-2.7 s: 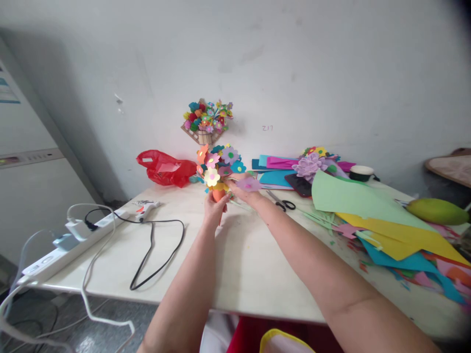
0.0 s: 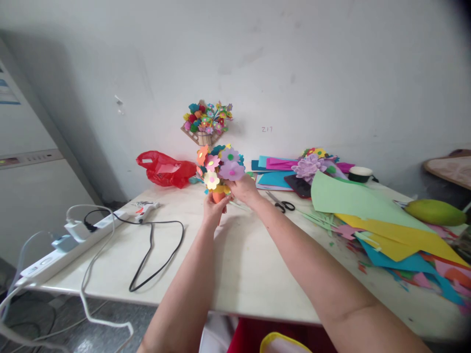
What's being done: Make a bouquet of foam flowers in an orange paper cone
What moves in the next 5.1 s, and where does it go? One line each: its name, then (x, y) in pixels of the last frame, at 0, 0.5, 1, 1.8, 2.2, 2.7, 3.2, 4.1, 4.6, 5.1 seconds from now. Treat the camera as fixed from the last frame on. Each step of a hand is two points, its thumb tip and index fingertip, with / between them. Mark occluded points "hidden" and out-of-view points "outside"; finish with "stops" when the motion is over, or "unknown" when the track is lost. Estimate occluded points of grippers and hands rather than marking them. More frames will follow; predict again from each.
lilac foam flower with green stem: (233, 171) (237, 175) (230, 172) (227, 170) (226, 167) (225, 180) (230, 176) (219, 182) (224, 176) (220, 177)
small magenta foam circle: (233, 172) (237, 176) (230, 173) (228, 171) (227, 168) (225, 181) (230, 177) (219, 183) (224, 177) (220, 178)
right hand: (225, 179)/(225, 182) (225, 180)/(224, 181) (224, 183)/(224, 187) (222, 184)/(223, 192) (223, 179)/(222, 185) (226, 187)/(227, 191) (227, 186)/(230, 191) (224, 187)/(224, 188) stops

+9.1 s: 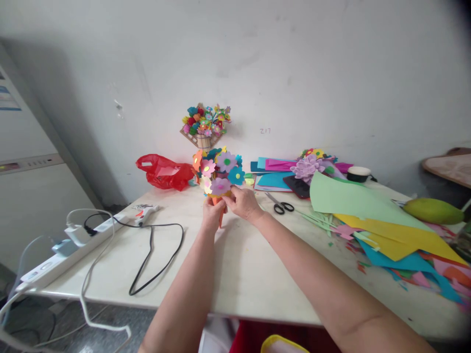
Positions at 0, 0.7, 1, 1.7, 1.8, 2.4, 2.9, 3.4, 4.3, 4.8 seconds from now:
foam flower bouquet in orange paper cone: (216, 176) (213, 176) (212, 176) (213, 176) (213, 176) (208, 179) (206, 177) (205, 176) (148, 174) (101, 189)
lilac foam flower with green stem: (221, 186) (221, 185) (219, 190) (216, 185) (214, 185) (209, 185) (211, 180) (215, 178) (158, 169) (118, 188)
small magenta foam circle: (221, 187) hidden hidden (212, 227) (212, 227) (220, 260) hidden hidden hidden (230, 226)
left hand: (227, 199)/(222, 198) (225, 197)/(218, 194) (224, 198)/(218, 194) (225, 197)/(221, 197) (225, 196)/(221, 197) (219, 194)/(216, 197) (219, 192)/(213, 195) (218, 191)/(210, 194) (168, 185)/(163, 192) (126, 203)/(116, 211)
right hand: (224, 196)/(227, 193) (223, 194)/(218, 178) (224, 193)/(216, 182) (226, 202)/(217, 182) (228, 201)/(220, 181) (225, 260)/(220, 255) (228, 246)/(225, 247) (230, 224)/(226, 224) (183, 215)/(181, 213) unknown

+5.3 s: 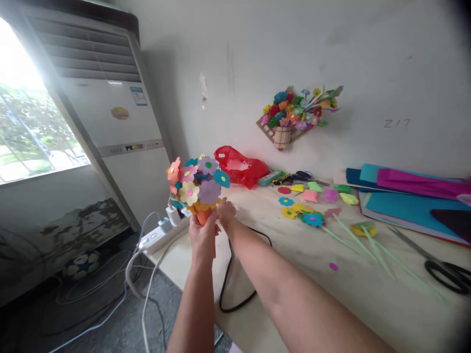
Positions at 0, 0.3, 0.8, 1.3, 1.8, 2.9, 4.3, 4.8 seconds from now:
foam flower bouquet in orange paper cone: (197, 191) (190, 186) (238, 174) (300, 182) (291, 188) (294, 191) (293, 190) (265, 182)
lilac foam flower with green stem: (210, 192) (198, 185) (242, 173) (305, 180) (302, 185) (304, 188) (303, 187) (272, 178)
white hot glue gun with black cord: (228, 201) (228, 198) (302, 184) (418, 190) (445, 212) (426, 216) (445, 219) (372, 219)
left hand: (216, 210)/(208, 213) (211, 204)/(203, 207) (261, 192)/(250, 196) (320, 204)/(304, 205) (311, 209)/(295, 211) (316, 212)/(300, 213) (316, 212)/(300, 212) (286, 200)/(273, 204)

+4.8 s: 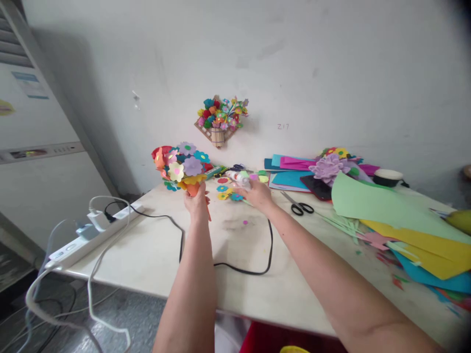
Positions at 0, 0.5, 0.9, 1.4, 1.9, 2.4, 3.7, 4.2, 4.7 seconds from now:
foam flower bouquet in orange paper cone: (187, 171) (182, 156) (207, 162) (218, 166) (228, 169) (230, 170) stops
lilac foam flower with green stem: (193, 167) (195, 154) (217, 161) (226, 168) (236, 170) (237, 171) stops
small magenta foam circle: (245, 223) hidden hidden hidden (247, 179) (243, 171) hidden (239, 171) hidden
white hot glue gun with black cord: (242, 180) (216, 209) (209, 214) stops
left hand: (204, 182)/(198, 188) (203, 172)/(192, 179) (224, 178)/(214, 183) (231, 183)/(223, 187) (240, 185)/(231, 189) (242, 187)/(232, 189) stops
right hand: (233, 188)/(241, 187) (218, 217)/(218, 210) (241, 214)/(239, 213) (248, 217)/(245, 220) (247, 174)/(247, 180) (242, 169)/(243, 174) (243, 176)/(239, 176) (248, 170)/(247, 165) (243, 170)/(257, 154)

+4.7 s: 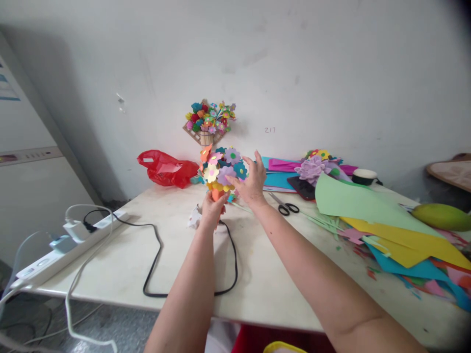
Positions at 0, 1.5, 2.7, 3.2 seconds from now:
right hand: (228, 174)/(242, 158) (230, 178)/(232, 168) (235, 182)/(228, 171) (235, 183)/(228, 171)

